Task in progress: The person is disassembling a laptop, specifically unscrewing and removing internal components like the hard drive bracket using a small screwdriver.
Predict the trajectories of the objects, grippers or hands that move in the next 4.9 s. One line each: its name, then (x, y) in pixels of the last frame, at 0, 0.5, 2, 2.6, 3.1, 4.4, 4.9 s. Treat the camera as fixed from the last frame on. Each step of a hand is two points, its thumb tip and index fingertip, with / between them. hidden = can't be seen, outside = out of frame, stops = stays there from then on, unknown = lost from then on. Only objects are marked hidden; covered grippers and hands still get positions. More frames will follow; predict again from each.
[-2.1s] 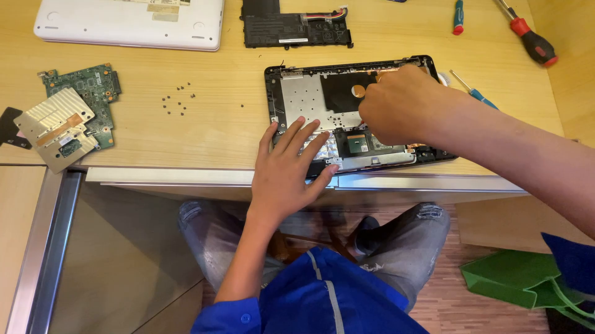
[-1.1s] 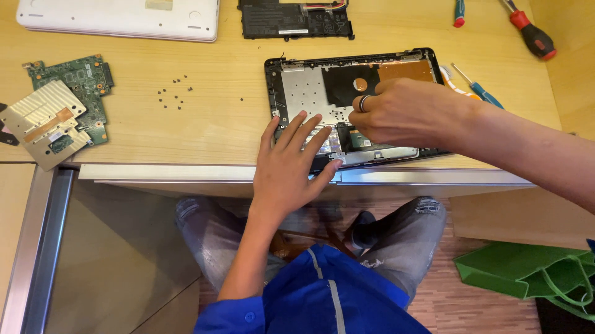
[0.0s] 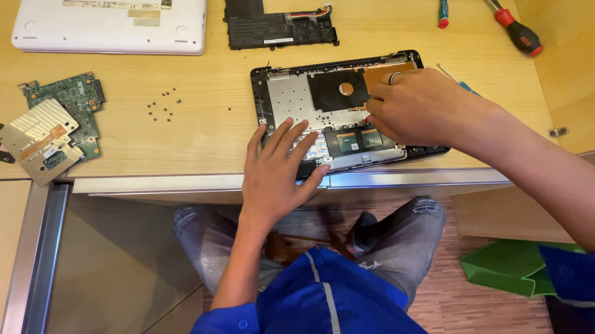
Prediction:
right hand: (370, 117)/(389, 112) (379, 112)/(401, 110) (403, 107)/(405, 122) (394, 107)/(389, 114) (396, 106)/(392, 116) (399, 109)/(398, 115) (398, 108)/(403, 119)

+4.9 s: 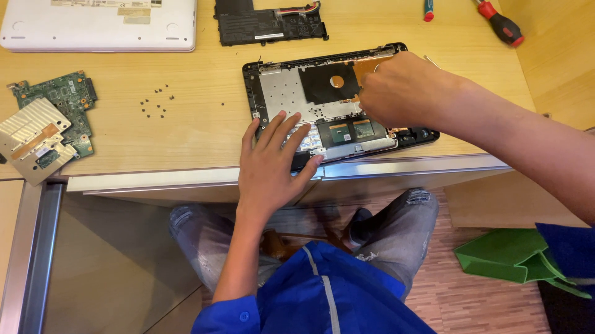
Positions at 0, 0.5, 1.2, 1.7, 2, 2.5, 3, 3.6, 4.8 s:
thin red precision screwdriver: hidden hidden hidden (339, 115) (314, 134) (337, 133) (344, 129) (352, 119) hidden
left hand: (320, 153)/(308, 128) (320, 154)/(310, 128) (321, 154)/(311, 128) (307, 140)/(307, 124) (295, 145)/(297, 140) (224, 111)/(222, 107) (207, 107)/(214, 103) (218, 100)/(221, 93) (316, 155)/(313, 127)
right hand: (386, 97)/(392, 108) (384, 97)/(382, 105) (374, 105)/(384, 96) (351, 107)/(359, 101) (325, 128)/(326, 123) (347, 129)/(345, 127) (351, 128)/(351, 127) (360, 117)/(357, 117) (358, 102)/(363, 103)

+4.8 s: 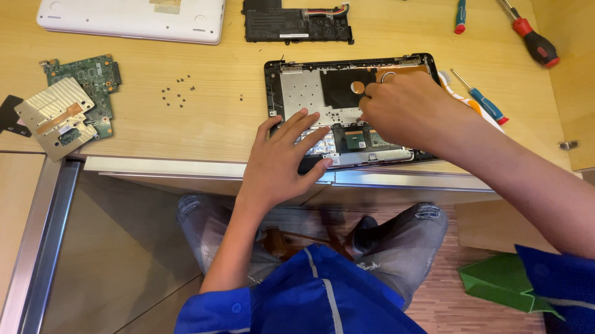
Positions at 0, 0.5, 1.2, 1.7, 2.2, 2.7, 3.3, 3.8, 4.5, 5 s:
thin red precision screwdriver: hidden hidden hidden (421, 53) (446, 40) (452, 45) stops
teal screwdriver with red cap: (460, 15) (460, 15) (460, 15) (460, 15) (460, 15) (460, 15) (460, 15) (460, 15) (475, 10) (389, 108)
left hand: (329, 162)/(328, 132) (327, 159)/(325, 129) (326, 161)/(323, 130) (326, 158)/(322, 132) (332, 157)/(332, 131) (339, 155)/(337, 131) (338, 157)/(335, 133) (338, 158)/(335, 136) (331, 158)/(327, 134) (327, 159)/(324, 136)
right hand: (377, 111)/(382, 113) (373, 117)/(379, 123) (361, 114)/(365, 122) (432, 52)/(431, 49) (461, 37)/(460, 32) (529, 48)/(553, 29) (498, 86)/(503, 82) (488, 64)/(489, 57) (496, 24)/(486, 15) (397, 113)/(394, 99)

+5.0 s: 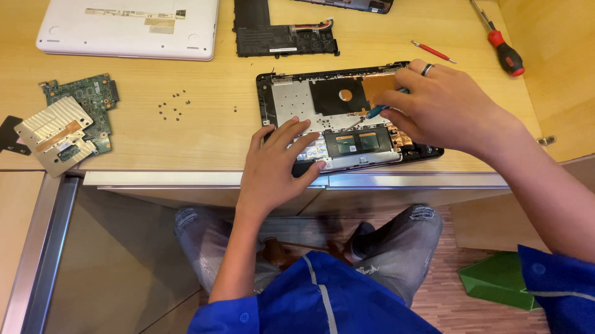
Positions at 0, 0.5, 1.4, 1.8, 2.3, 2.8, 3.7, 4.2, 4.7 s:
teal screwdriver with red cap: (377, 110) (367, 113) (372, 111) (349, 127) (345, 127) (346, 127) hidden hidden hidden
right hand: (385, 115)/(381, 102) (373, 111)/(375, 104) (376, 107)/(383, 102) (371, 111)/(370, 109) (368, 108)/(373, 120) (363, 108)/(361, 111) (372, 110)/(355, 111) (357, 106)/(355, 109) (359, 105)/(357, 108)

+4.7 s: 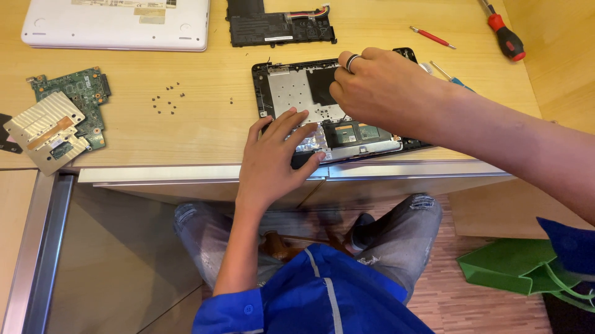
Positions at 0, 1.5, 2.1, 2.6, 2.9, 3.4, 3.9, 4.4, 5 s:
teal screwdriver with red cap: hidden (335, 113) (364, 106) (361, 107) (366, 103) (424, 98) (412, 98) (409, 99) (408, 102)
left hand: (323, 151)/(316, 131) (287, 131)/(291, 128) (218, 102)/(214, 89) (230, 101)/(229, 92) (221, 93)/(222, 83) (305, 111)/(300, 86) (304, 119)/(299, 99) stops
right hand: (360, 92)/(357, 95) (330, 122)/(330, 110) (353, 109)/(357, 97) (350, 109)/(353, 97) (358, 104)/(362, 95) (429, 101)/(426, 88) (418, 95)/(420, 87) stops

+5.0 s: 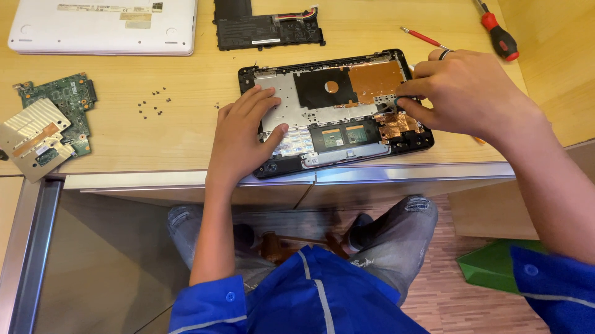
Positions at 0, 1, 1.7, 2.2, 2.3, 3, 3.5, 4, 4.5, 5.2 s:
thin red precision screwdriver: (424, 38) (424, 38) (424, 38) (424, 38) (424, 38) (424, 38) (424, 38) (424, 38) (423, 34) (408, 72)
teal screwdriver with red cap: (391, 107) (380, 108) (371, 110) hidden hidden hidden (477, 40) (487, 65) (501, 71) (501, 71)
left hand: (285, 125)/(280, 103) (286, 125)/(281, 103) (285, 124)/(281, 102) (284, 125)/(279, 101) (285, 124)/(280, 101) (291, 126)/(284, 103) (289, 127)/(285, 104) (290, 125)/(287, 104) (307, 271)/(325, 274) (279, 172)/(293, 157)
right hand: (401, 100)/(403, 94) (403, 92)/(403, 101) (398, 92)/(406, 108) (399, 93)/(391, 102) (397, 96)/(394, 103) (396, 99)/(398, 104) (461, 46)/(465, 37) (479, 68)/(486, 62) (444, 40)/(451, 24) (432, 63)/(421, 63)

